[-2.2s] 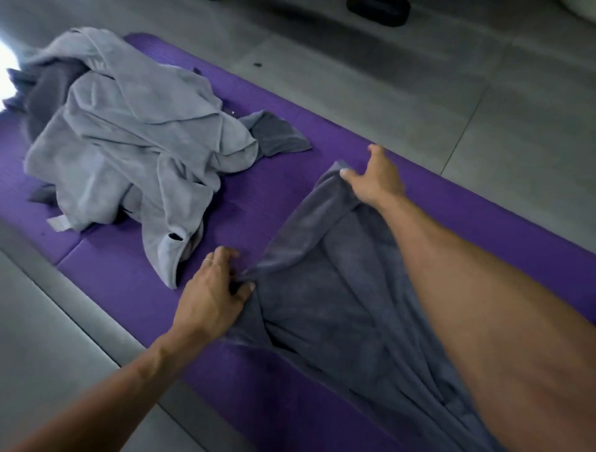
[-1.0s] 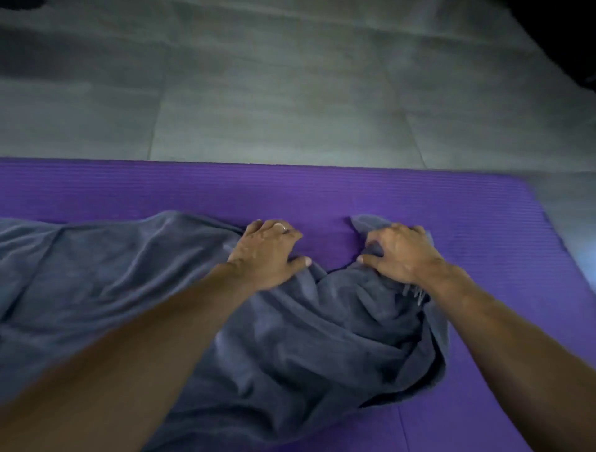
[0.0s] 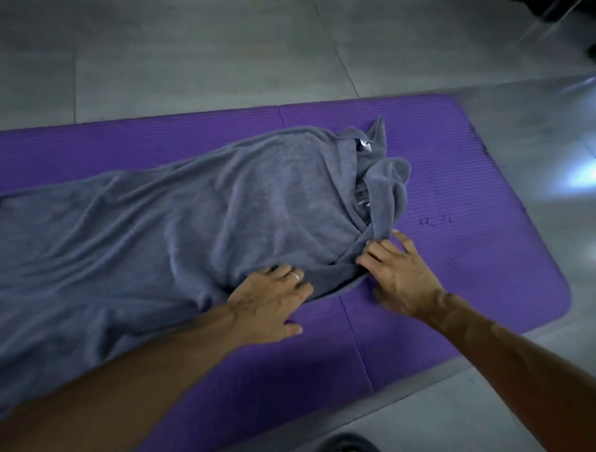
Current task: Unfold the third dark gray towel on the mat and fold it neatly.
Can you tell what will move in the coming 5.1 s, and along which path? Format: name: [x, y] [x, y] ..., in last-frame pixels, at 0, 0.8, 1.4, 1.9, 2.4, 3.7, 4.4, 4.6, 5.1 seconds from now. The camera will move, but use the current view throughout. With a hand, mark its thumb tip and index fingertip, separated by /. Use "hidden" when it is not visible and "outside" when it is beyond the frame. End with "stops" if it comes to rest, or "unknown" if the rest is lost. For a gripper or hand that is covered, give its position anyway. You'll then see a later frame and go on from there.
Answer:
dark gray towel with white logo: [177, 247] [192, 254] [256, 231] [256, 229] [256, 225] [269, 237] [246, 254] [227, 260] [226, 288]
left hand: [303, 332]/[299, 297] [325, 282]/[333, 254] [348, 263]/[359, 202] [346, 262]/[352, 186] [343, 264]/[354, 191] [374, 324]/[385, 307] [156, 388]/[157, 355] [132, 372]/[128, 367] outside
right hand: [383, 289]/[370, 269] [391, 245]/[412, 221] [440, 216]/[469, 192] [437, 185]/[440, 183] [399, 143]/[397, 135] [503, 263]/[506, 255] [229, 351]/[234, 336] [201, 381]/[203, 356] [55, 449]/[53, 416]

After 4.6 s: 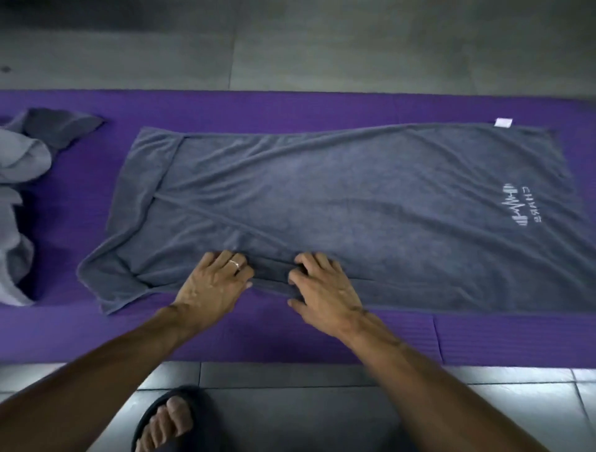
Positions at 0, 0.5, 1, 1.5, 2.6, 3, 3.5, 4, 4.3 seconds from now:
dark gray towel with white logo: [331, 214] [334, 232] [307, 229] [285, 214] [261, 190] [264, 193] [281, 219] [305, 219] [324, 218]
left hand: [247, 280]/[241, 278] [145, 316]/[137, 295] [87, 354]/[89, 334] [117, 295]/[122, 286] [163, 222]/[151, 210] [156, 200]/[156, 193] [210, 163]/[207, 146] [303, 162]/[301, 137] [344, 157]/[338, 132]
right hand: [293, 306]/[297, 286] [194, 314]/[196, 292] [140, 330]/[151, 318] [147, 228]/[144, 219] [131, 142]/[133, 133] [164, 140]/[164, 122] [232, 155]/[235, 135] [319, 157]/[322, 141] [393, 131]/[393, 110]

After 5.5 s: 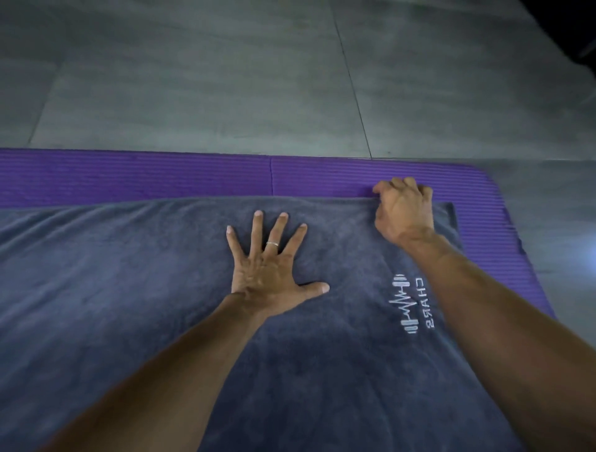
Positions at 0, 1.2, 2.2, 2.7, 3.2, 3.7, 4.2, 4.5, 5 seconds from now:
dark gray towel with white logo: [196, 322] [152, 353] [213, 358] [292, 339] [281, 361] [5, 397] outside outside outside
left hand: [328, 282]/[302, 219] [295, 434]/[286, 370] [394, 440]/[395, 382] [455, 276]/[496, 261] [447, 270]/[433, 272] [185, 237]/[167, 253] outside outside outside
right hand: [384, 208]/[381, 190] [453, 427]/[465, 389] [466, 439]/[483, 393] [510, 368]/[514, 358] [461, 377]/[466, 381] [163, 434]/outside outside outside outside

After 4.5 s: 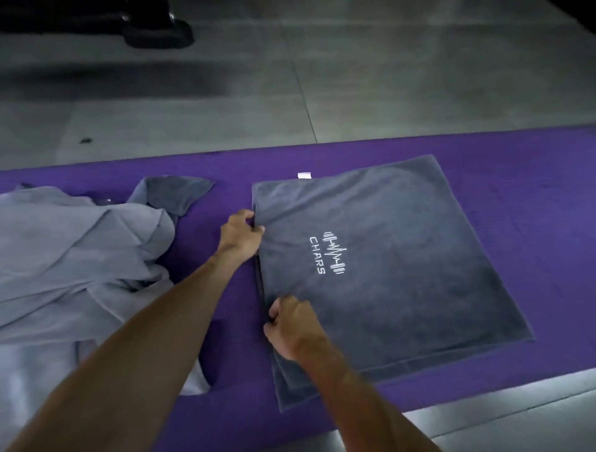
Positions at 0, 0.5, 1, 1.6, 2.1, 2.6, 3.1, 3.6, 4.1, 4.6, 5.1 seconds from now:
dark gray towel with white logo: [377, 266] [378, 264] [382, 265] [381, 262] [359, 262] [357, 260] [362, 271] [356, 259] [364, 258] stops
left hand: [261, 229]/[253, 217] [319, 385]/[307, 372] [300, 372]/[311, 355] [320, 394]/[321, 365] [412, 364]/[412, 321] [418, 362]/[409, 323] [371, 271]/[358, 240] [361, 232]/[325, 197] [323, 195]/[306, 180] [288, 190]/[291, 177] [331, 207]/[309, 176]
right hand: [269, 317]/[271, 310] [358, 383]/[354, 359] [367, 376]/[365, 362] [379, 377]/[376, 354] [512, 367]/[501, 350] [488, 309]/[503, 288] [412, 234]/[420, 217] [366, 210]/[361, 191] [349, 200]/[354, 179] [346, 199]/[348, 180] [383, 185]/[383, 166]

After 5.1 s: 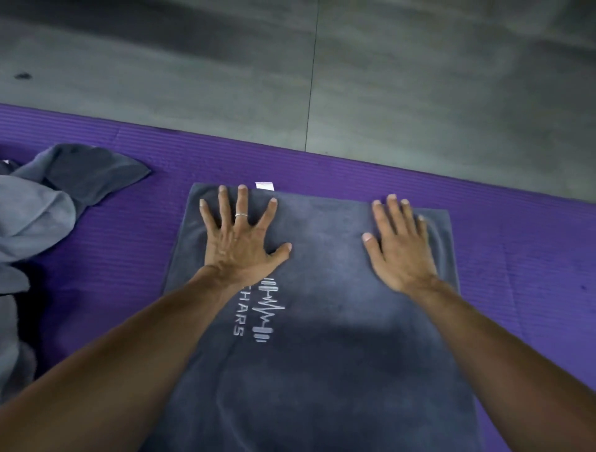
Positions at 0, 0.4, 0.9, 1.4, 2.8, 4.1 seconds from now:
dark gray towel with white logo: [312, 322] [305, 324] [316, 336] [313, 343] [243, 330] [284, 309]
left hand: [290, 243]/[274, 194] [351, 282]/[326, 247] [496, 397]/[482, 384] [419, 395]/[422, 352] [220, 367]/[195, 334] [330, 434]/[303, 358]
right hand: [367, 232]/[379, 203] [438, 249]/[440, 218] [477, 298]/[456, 263] [445, 277]/[426, 265] [200, 315]/[185, 282] [391, 243]/[399, 247]

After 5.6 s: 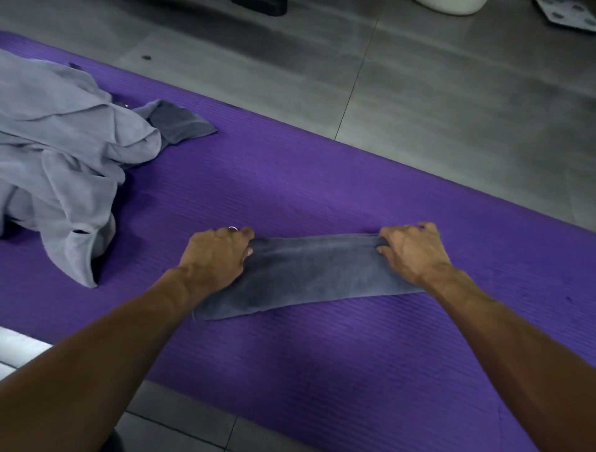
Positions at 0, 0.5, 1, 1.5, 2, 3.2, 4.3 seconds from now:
dark gray towel with white logo: [317, 270] [314, 269] [316, 272] [316, 269] [318, 267] [373, 277] [365, 280]
left hand: [252, 241]/[249, 232] [283, 269]/[295, 251] [288, 279]/[280, 243] [286, 283]/[283, 243] [221, 267]/[240, 245] [350, 284]/[332, 254] [341, 342]/[365, 302]
right hand: [379, 242]/[383, 239] [373, 235]/[379, 231] [377, 268]/[378, 238] [378, 246]/[391, 228] [212, 336]/[227, 297] [410, 248]/[420, 245] [395, 246]/[393, 218]

